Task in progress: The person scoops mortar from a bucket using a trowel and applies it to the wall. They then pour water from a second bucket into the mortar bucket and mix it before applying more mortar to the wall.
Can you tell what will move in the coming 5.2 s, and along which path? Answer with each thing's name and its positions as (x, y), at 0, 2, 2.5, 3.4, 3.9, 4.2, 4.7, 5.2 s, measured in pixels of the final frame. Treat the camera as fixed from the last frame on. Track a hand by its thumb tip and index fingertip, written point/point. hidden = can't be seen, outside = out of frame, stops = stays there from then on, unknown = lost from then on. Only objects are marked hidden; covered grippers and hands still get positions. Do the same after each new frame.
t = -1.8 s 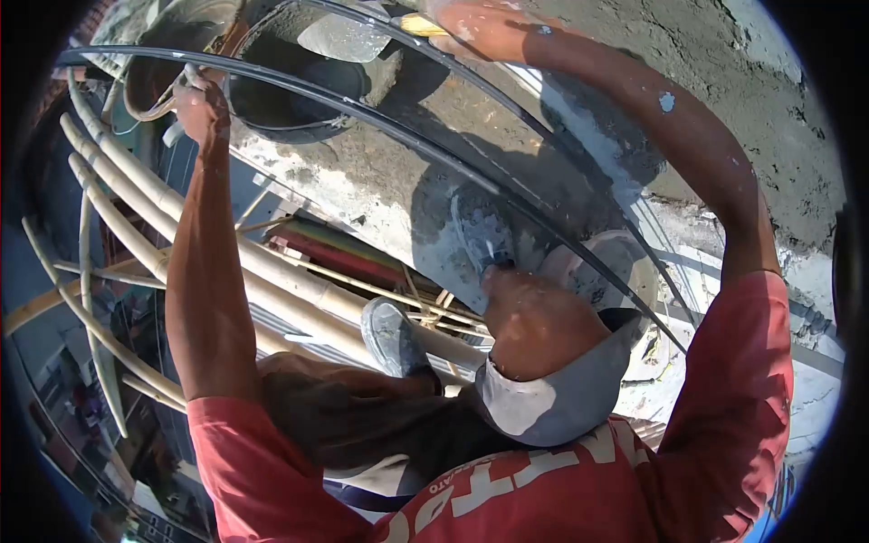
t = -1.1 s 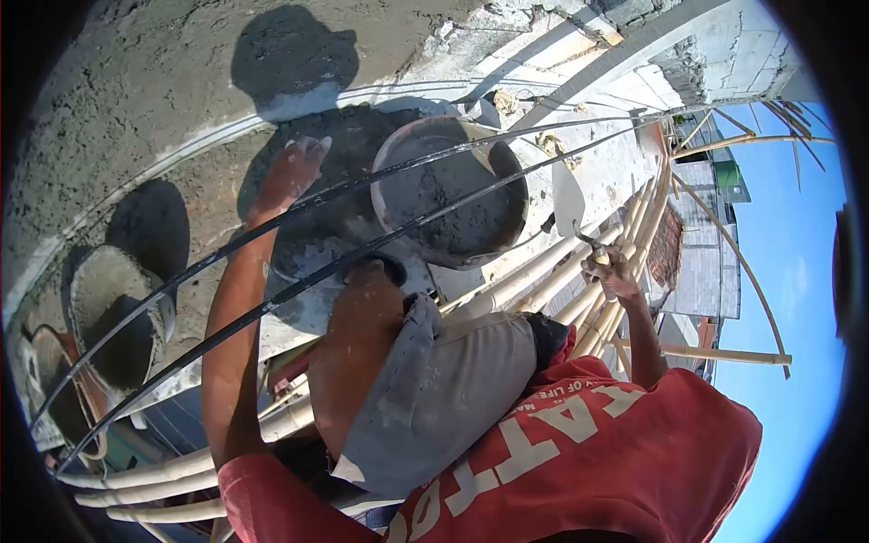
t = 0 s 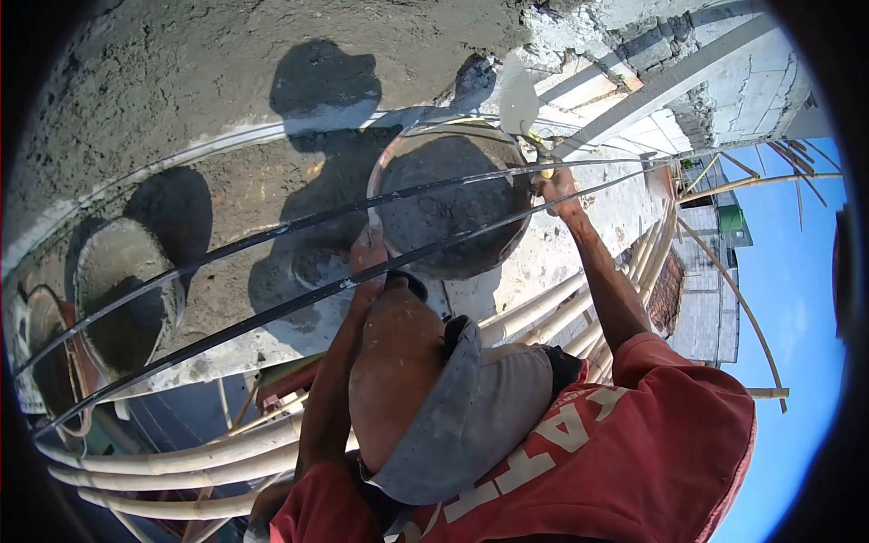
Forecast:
steel trowel with wooden handle: (524, 115) (465, 206) (469, 194) (410, 185) (483, 169) (476, 199) (483, 184) (405, 171)
dark grey bucket with wire handle: (128, 296) (128, 296) (125, 297) (318, 185) (324, 185) (324, 178) stops
pale pink cement-crusted bucket: (451, 198) (446, 172) stops
left hand: (375, 222)/(383, 231) (287, 167)/(239, 166) (126, 360)/(112, 363) (270, 156)/(256, 162) (279, 155)/(270, 158) (284, 148)/(270, 151) (291, 144)/(276, 148) (278, 143)/(273, 148)
right hand: (534, 178)/(535, 163) (483, 214)/(476, 203) (490, 207)/(486, 186) (457, 196)/(458, 183) (504, 173)/(502, 158) (494, 208)/(488, 190) (508, 202)/(502, 193) (456, 181)/(459, 154)

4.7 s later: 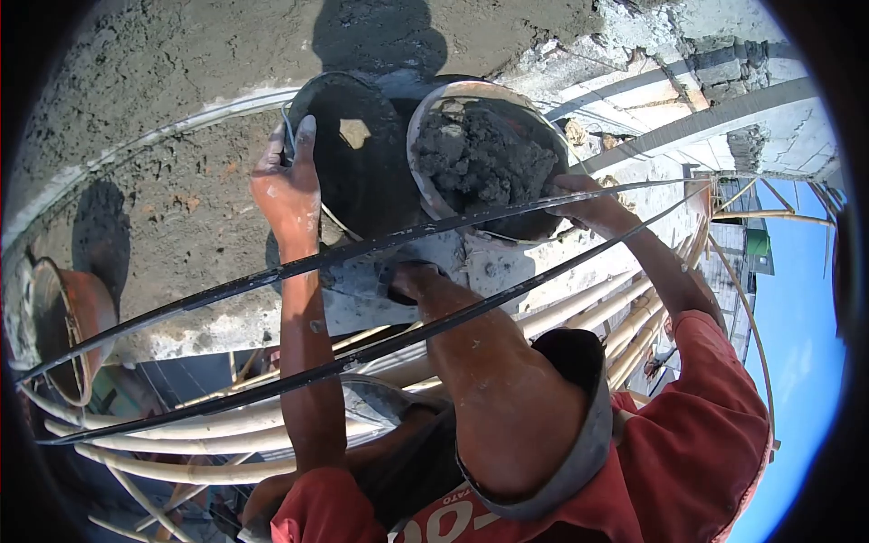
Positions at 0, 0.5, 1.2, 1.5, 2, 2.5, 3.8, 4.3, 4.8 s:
steel trowel with wooden handle: (532, 190) (444, 171) (532, 172) (568, 142) (509, 205) (519, 193) (561, 125) (544, 174) (497, 209)
left hand: (310, 120)/(293, 122) (294, 118)/(291, 122) (277, 127)/(274, 133) (281, 123)/(277, 127) (302, 116)/(299, 123) (298, 122)/(291, 121) (286, 116)/(278, 119) (286, 113)/(281, 119) (288, 117)/(284, 125)
right hand: (554, 209)/(548, 196) (503, 182)/(510, 151) (559, 204)/(548, 178) (583, 188)/(580, 168) (524, 234)/(512, 209) (551, 221)/(548, 209) (575, 171)/(566, 147) (564, 192)/(561, 176) (513, 232)/(511, 222)

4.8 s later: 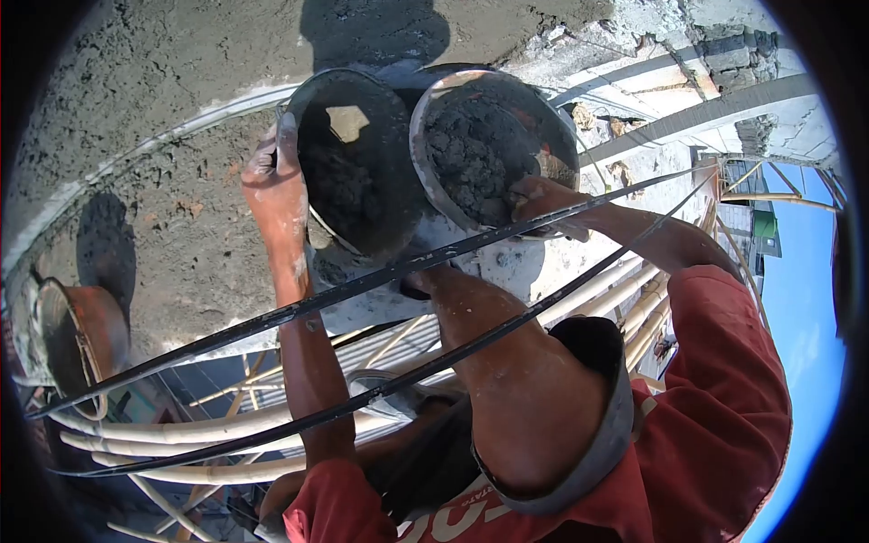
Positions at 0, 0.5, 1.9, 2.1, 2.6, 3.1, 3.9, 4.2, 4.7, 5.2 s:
steel trowel with wooden handle: (508, 201) (530, 170) (528, 138) (527, 179) (506, 201) (505, 169) (293, 181) (286, 165) (301, 151) (307, 122)
dark grey bucket with wire handle: (350, 160) (352, 160) (344, 162) (347, 163) (350, 160) (337, 163) (285, 185) stops
orange plastic bucket: (82, 342) (82, 342) (82, 342) (82, 342) (82, 342) (82, 342) (82, 342) (82, 342) (76, 334) (116, 280)
left hand: (288, 120)/(283, 127) (285, 120)/(284, 131) (279, 124)/(277, 133) (280, 121)/(277, 126) (283, 124)/(282, 124) (251, 136)/(259, 145) (153, 229)/(149, 237) (68, 374)/(94, 431) (98, 387)/(97, 379) (99, 394)/(92, 382)
right hand: (524, 224)/(522, 213) (565, 192)/(561, 185) (548, 166)/(536, 140) (539, 197)/(534, 179) (517, 225)/(511, 214) (547, 208)/(549, 205) (361, 200)/(353, 186) (353, 206)/(353, 185) (355, 188)/(377, 160) (368, 162)/(385, 137)

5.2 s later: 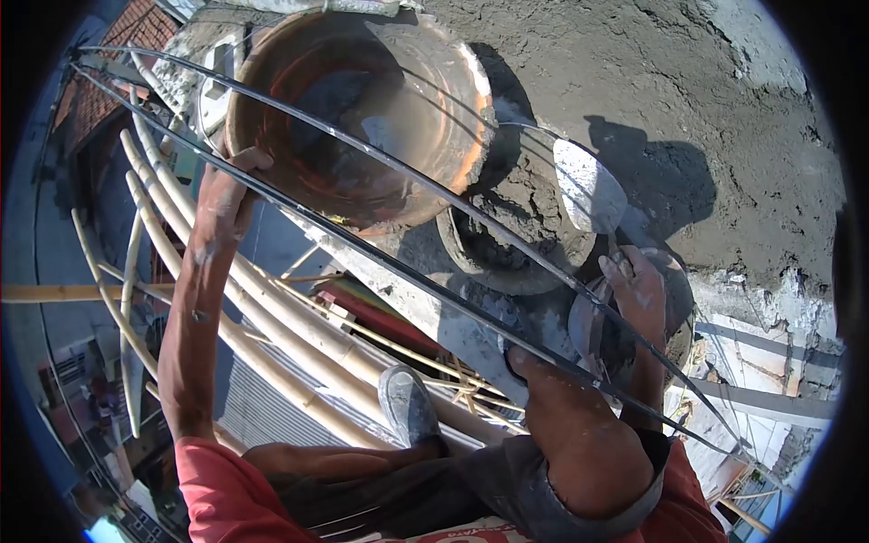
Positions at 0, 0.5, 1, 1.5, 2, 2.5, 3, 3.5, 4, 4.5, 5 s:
steel trowel with wooden handle: (592, 201) (536, 150) (588, 186) (586, 188) (555, 230) (532, 216) (580, 205) (464, 98) (560, 197) (597, 149) (555, 160)
orange plastic bucket: (358, 119) (402, 132) (409, 135) (395, 130) (357, 127) (334, 141) (352, 132) (342, 94) (307, 95) (372, 129) (421, 132)
left hand: (262, 153)/(263, 140) (317, 148)/(318, 132) (328, 123)/(326, 92) (301, 124)/(303, 110) (291, 160)/(294, 161) (272, 185)/(274, 189) (283, 166)/(282, 164) (261, 134)/(258, 132) (228, 137)/(230, 140) (280, 164)/(281, 143) (335, 156)/(332, 133)
right hand: (606, 262)/(616, 256) (587, 200)/(583, 174) (655, 230)/(645, 204) (639, 242)/(638, 218) (579, 260)/(583, 246) (561, 236)/(575, 238) (606, 250)/(623, 241) (533, 133)/(540, 117) (583, 209)/(584, 187) (642, 216)/(648, 192) (625, 189)/(612, 165)

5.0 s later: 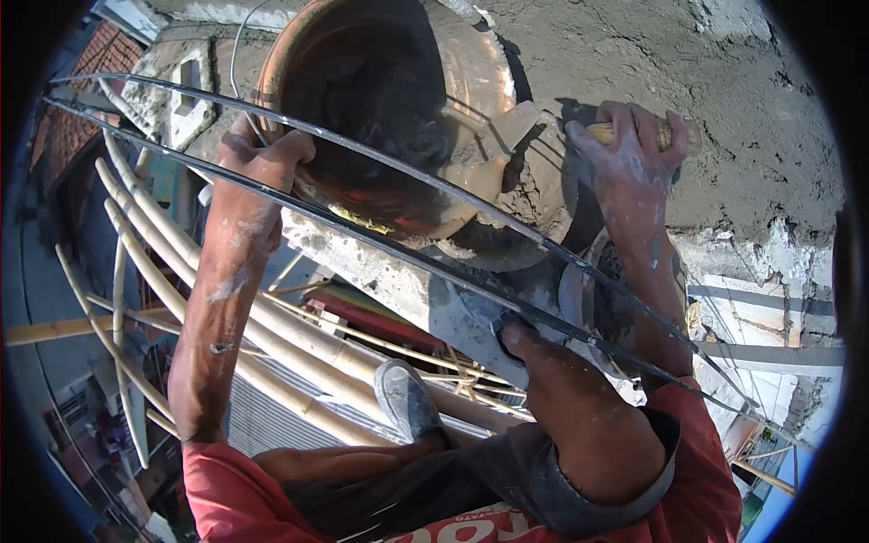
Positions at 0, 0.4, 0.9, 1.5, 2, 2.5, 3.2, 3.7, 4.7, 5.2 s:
steel trowel with wooden handle: (523, 129) (583, 183) (512, 171) (507, 179) (506, 182) (518, 184) (506, 170) (564, 225) (508, 163) (498, 215)
dark grey bucket with wire handle: (505, 197) (505, 197) (505, 197) (505, 197) (505, 197) (505, 197) (490, 188) (493, 199) stops
orange plastic bucket: (386, 115) (327, 130) (298, 152) stops
small brownish sponge piece: hidden hidden hidden hidden (312, 141) (346, 150) (410, 194) (407, 235) (437, 257) (432, 255)
left hand: (301, 146)/(296, 124) (255, 172)/(251, 164) (253, 212)/(257, 212) (332, 178)/(332, 175) (310, 146)/(322, 135) (334, 164)/(355, 146) (406, 189)/(412, 195) (415, 232)/(418, 240) (432, 251)/(422, 244) (435, 243)/(421, 243)
right hand: (598, 150)/(582, 128) (629, 226)/(635, 205) (543, 199)/(539, 183) (543, 216)/(546, 200) (540, 213)/(545, 204) (540, 217)/(547, 207) (528, 189)/(532, 188) (594, 275)/(601, 261) (540, 169)/(537, 159) (520, 226)/(521, 217)

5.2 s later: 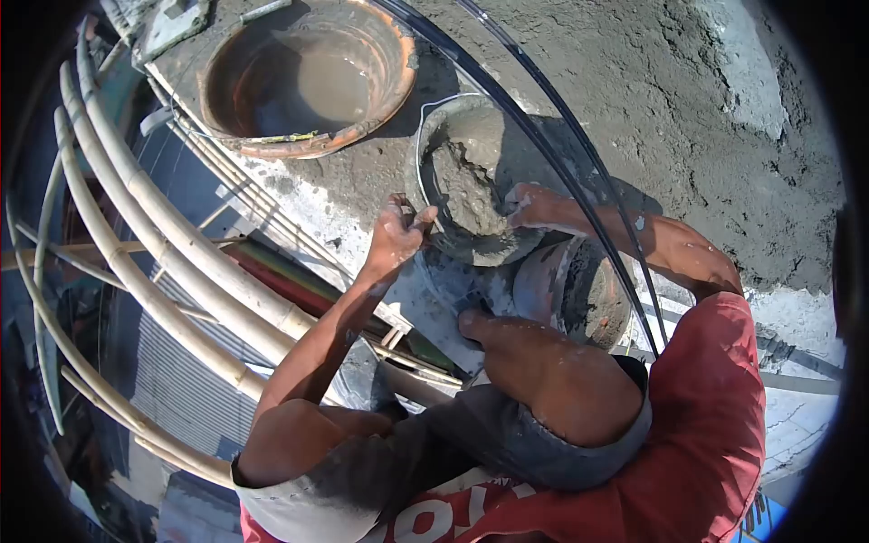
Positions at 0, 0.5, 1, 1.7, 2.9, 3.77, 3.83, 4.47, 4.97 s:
steel trowel with wooden handle: (492, 197) (510, 170) (507, 155) (518, 179) (491, 176) (486, 177) (484, 190) (488, 176) (490, 165)
right hand: (512, 212)/(513, 204) (543, 183)/(549, 185) (550, 199)/(540, 174) (536, 193)/(540, 198) (529, 189)/(527, 170) (519, 215)/(512, 196) (531, 218)/(522, 199) unknown

